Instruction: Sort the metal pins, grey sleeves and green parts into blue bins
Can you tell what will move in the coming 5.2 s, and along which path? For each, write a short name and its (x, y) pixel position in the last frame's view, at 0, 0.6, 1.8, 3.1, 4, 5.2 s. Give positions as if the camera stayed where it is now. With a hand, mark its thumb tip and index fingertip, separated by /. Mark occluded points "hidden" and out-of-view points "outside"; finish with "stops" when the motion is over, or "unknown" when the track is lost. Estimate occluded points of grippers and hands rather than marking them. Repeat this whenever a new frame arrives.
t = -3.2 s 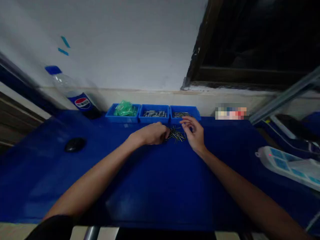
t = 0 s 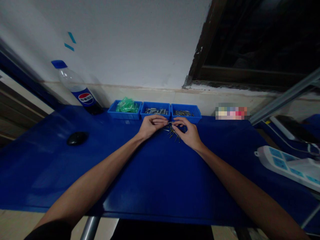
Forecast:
left hand: (167, 125)/(166, 120) (160, 128)/(167, 122) (169, 130)/(167, 121) (167, 126)/(169, 123) (170, 129)/(169, 125) (165, 128)/(169, 125)
right hand: (173, 126)/(173, 119) (182, 121)/(185, 111) (172, 130)/(170, 129) (181, 124)/(178, 120) (172, 130)/(171, 126) (182, 123)/(182, 114)

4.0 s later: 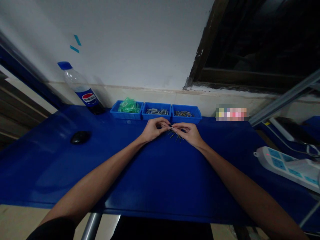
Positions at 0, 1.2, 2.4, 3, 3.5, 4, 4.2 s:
left hand: (172, 129)/(170, 126) (166, 129)/(170, 125) (172, 129)/(170, 121) (168, 127)/(172, 124) (169, 127)/(168, 117) (170, 126)/(170, 121) (174, 135)/(181, 130)
right hand: (174, 130)/(172, 126) (183, 123)/(183, 115) (178, 125)/(176, 124) (182, 123)/(182, 114) (176, 127)/(173, 125) (179, 124)/(179, 115) (182, 122)/(185, 110)

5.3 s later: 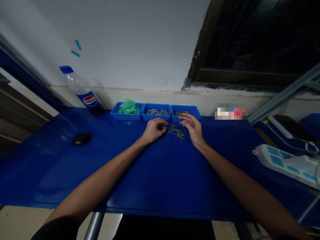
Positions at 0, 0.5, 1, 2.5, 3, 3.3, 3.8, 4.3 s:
right hand: (182, 122)/(182, 115) (182, 122)/(181, 116) (182, 123)/(181, 117) (182, 123)/(182, 110) (181, 124)/(179, 115) (181, 124)/(178, 117) (180, 124)/(177, 118) (176, 128)/(173, 121)

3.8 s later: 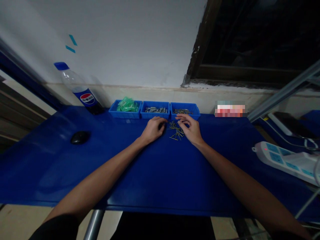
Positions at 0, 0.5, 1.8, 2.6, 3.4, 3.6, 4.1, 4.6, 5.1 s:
thin metal pin: hidden hidden hidden (170, 134) (171, 134) (171, 134) (171, 125) stops
left hand: (164, 124)/(168, 123) (165, 121)/(166, 117) (171, 132)/(171, 133) (168, 125)/(171, 122) (172, 132)/(171, 129) (173, 136)/(172, 135) (171, 127)/(170, 123) (169, 125)/(169, 119) (170, 127)/(169, 121)
right hand: (179, 122)/(176, 116) (175, 125)/(172, 118) (181, 120)/(180, 110) (181, 120)/(179, 114) (179, 121)/(180, 109) (180, 120)/(181, 107) (180, 120)/(179, 112) (175, 125)/(172, 120) (174, 127)/(171, 125)

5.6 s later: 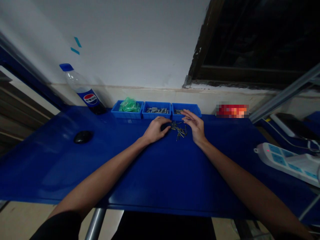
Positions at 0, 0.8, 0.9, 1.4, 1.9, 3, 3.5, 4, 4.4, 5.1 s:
left hand: (170, 127)/(173, 123) (166, 127)/(168, 127) (166, 128)/(169, 126) (166, 127)/(168, 128) (169, 123)/(167, 120) (171, 130)/(170, 130) (171, 126)/(170, 124) (170, 126)/(168, 122) (171, 127)/(169, 124) (169, 131)/(178, 130)
right hand: (184, 120)/(183, 111) (184, 120)/(182, 112) (184, 120)/(183, 113) (185, 120)/(182, 113) (177, 125)/(174, 119) (186, 121)/(187, 110) (183, 121)/(182, 114) (176, 128)/(173, 124) (178, 127)/(174, 125) (187, 120)/(187, 110)

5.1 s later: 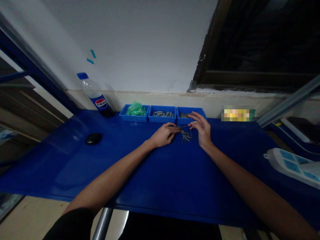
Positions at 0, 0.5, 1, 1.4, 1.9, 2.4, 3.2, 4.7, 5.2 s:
left hand: (174, 134)/(183, 133) (174, 131)/(178, 130) (171, 130)/(175, 127) (172, 126)/(173, 123) (175, 129)/(175, 125) (171, 130)/(175, 129) (174, 127)/(172, 126) (172, 126)/(174, 121) (174, 125)/(171, 125)
right hand: (192, 124)/(191, 113) (191, 123)/(190, 116) (191, 124)/(189, 118) (183, 128)/(180, 123) (183, 128)/(180, 126) (189, 124)/(188, 115) (182, 128)/(179, 125) (187, 125)/(185, 119) (180, 132)/(176, 126)

